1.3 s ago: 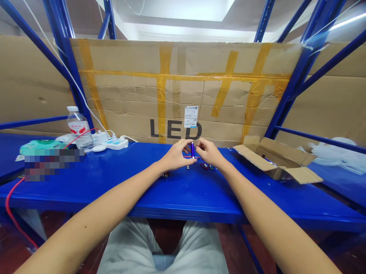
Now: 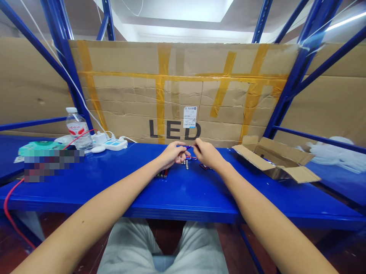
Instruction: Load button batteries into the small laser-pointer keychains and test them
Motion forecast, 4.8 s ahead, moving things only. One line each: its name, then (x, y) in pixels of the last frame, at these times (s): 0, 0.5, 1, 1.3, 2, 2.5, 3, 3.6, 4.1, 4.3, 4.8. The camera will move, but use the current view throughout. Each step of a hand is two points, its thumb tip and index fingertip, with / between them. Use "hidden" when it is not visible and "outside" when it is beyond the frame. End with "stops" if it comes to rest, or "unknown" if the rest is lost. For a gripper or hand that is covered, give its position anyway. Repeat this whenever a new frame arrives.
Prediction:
blue-purple laser pointer: (188, 148) (187, 147) (188, 149) (191, 148) (192, 149) (192, 149) (192, 148) (192, 148) (192, 148) (192, 148) (196, 147)
left hand: (188, 147)/(187, 144) (183, 141)/(181, 147) (191, 144)/(186, 150) (169, 129)/(183, 138) (167, 130)/(182, 137) (170, 131)/(183, 139) stops
right hand: (195, 147)/(195, 149) (192, 148)/(194, 152) (190, 152)/(192, 157) (192, 150)/(192, 153) (195, 150)/(195, 154) (194, 151)/(194, 155) (195, 151)/(195, 155) (195, 151)/(196, 155) (193, 150)/(195, 155) (195, 151)/(195, 155) (198, 147)/(197, 152)

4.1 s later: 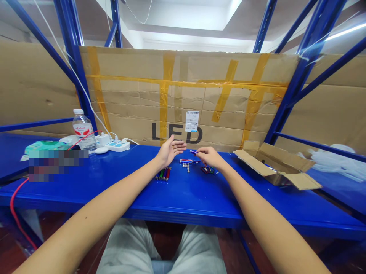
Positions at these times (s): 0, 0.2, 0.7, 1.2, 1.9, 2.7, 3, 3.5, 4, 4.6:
blue-purple laser pointer: (194, 151) (194, 152) (198, 150) (198, 150) (195, 152) (193, 150) (188, 153) (188, 155) (187, 158) (187, 159)
left hand: (173, 134)/(185, 142) (173, 134)/(185, 141) (173, 134)/(185, 142) (173, 135)/(184, 142) (173, 135)/(184, 143) (185, 142)/(187, 146) (187, 155)/(190, 154) (186, 154)/(185, 157) (184, 157)/(183, 160) (182, 155)/(182, 156)
right hand: (195, 154)/(196, 158) (196, 154)/(197, 158) (200, 150)/(199, 156) (199, 151)/(199, 156) (198, 153)/(200, 159) (196, 151)/(194, 154) (191, 158)/(188, 156) (195, 155)/(192, 154) (193, 157)/(188, 158) (198, 154)/(191, 154)

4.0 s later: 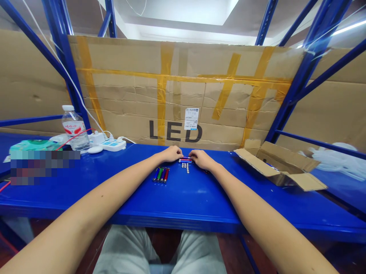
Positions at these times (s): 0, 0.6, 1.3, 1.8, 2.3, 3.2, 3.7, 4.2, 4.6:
red laser pointer: (166, 175) (166, 175) (167, 174) (169, 177) (197, 156) (198, 152) (195, 160) (193, 164) (192, 163)
left hand: (183, 156)/(182, 159) (181, 154)/(181, 155) (166, 167)/(168, 169) (168, 167)/(169, 169) (175, 174)/(176, 175) (185, 173)/(188, 175) (181, 174)/(181, 171) (179, 176)/(176, 175) (191, 160)/(193, 163)
right hand: (192, 156)/(188, 158) (198, 153)/(190, 153) (175, 172)/(165, 174) (170, 175)/(168, 175) (196, 161)/(198, 157) (196, 155)/(195, 149) (195, 161)/(195, 157) (193, 169)/(192, 166) (192, 170)/(192, 170)

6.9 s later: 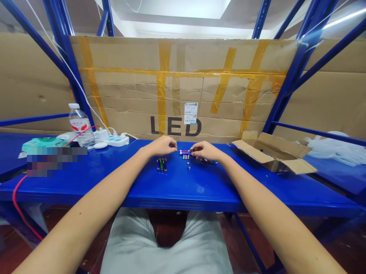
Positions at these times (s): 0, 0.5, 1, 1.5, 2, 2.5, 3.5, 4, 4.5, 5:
silver button battery: (189, 167) (189, 167) (189, 167) (189, 167) (186, 143) hidden hidden hidden hidden hidden
left hand: (175, 150)/(176, 152) (185, 164)/(188, 165) (189, 151)/(191, 151) (190, 167)/(186, 166) (185, 146)/(187, 146) (185, 147)/(185, 148) (183, 150)/(182, 151) (184, 147)/(185, 148) (184, 149)/(185, 151) (186, 149)/(185, 151)
right hand: (192, 155)/(190, 155) (194, 156)/(192, 156) (193, 157)/(191, 158) (196, 156)/(191, 156) (191, 152)/(188, 153) (188, 151)/(186, 147) (191, 150)/(189, 149) stops

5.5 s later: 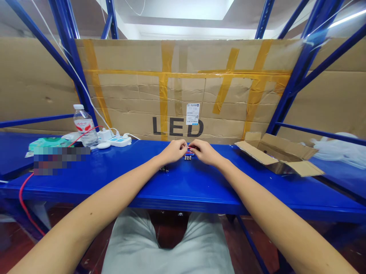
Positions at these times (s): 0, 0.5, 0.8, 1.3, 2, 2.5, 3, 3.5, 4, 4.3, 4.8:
red laser pointer: (190, 148) (190, 146) (190, 147) (191, 149) (191, 150) (191, 151) (192, 150) (191, 143) (178, 131) (175, 136) (176, 140)
left hand: (186, 149)/(186, 151) (188, 147)/(187, 149) (187, 149)/(187, 150) (188, 151)/(189, 151) (188, 150)/(187, 152) (189, 151)/(189, 152) (189, 152)/(190, 152) (185, 143)/(185, 144) (171, 132)/(173, 131) (172, 132)/(173, 131) (179, 134)/(178, 135)
right hand: (191, 150)/(189, 150) (192, 147)/(188, 150) (192, 148)/(190, 152) (193, 149)/(196, 156) (190, 152)/(194, 151) (192, 152)/(192, 154) (193, 152)/(193, 155) (195, 140)/(194, 146) (203, 160)/(205, 160) (204, 163)/(205, 162) (196, 165)/(201, 164)

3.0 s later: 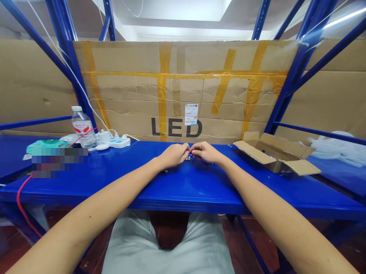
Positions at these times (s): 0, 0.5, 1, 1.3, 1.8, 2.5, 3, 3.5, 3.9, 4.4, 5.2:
red laser pointer: (190, 151) (190, 143) (176, 132) (174, 137) (174, 140) (184, 145) (185, 145) (187, 144) (188, 144) (187, 144) (190, 146)
pointer end cap with keychain: hidden hidden hidden hidden (196, 157) (191, 147) (191, 147) (191, 146) (191, 144) (192, 147) (196, 150)
left hand: (188, 152)/(188, 152) (184, 143)/(183, 145) (170, 132)/(171, 132) (170, 133)/(171, 132) (178, 134)/(176, 135) (189, 148)/(191, 147) (189, 149)/(189, 148) (189, 149)/(191, 140) (189, 149)/(189, 139) (184, 140)/(183, 144) (178, 127)/(186, 135)
right hand: (192, 152)/(191, 156) (193, 140)/(193, 146) (202, 160)/(204, 160) (203, 163)/(204, 162) (195, 165)/(200, 165) (190, 150)/(189, 150) (191, 148)/(188, 151) (193, 146)/(188, 147) (192, 146)/(188, 146) (193, 148)/(190, 150) (190, 146)/(193, 150)

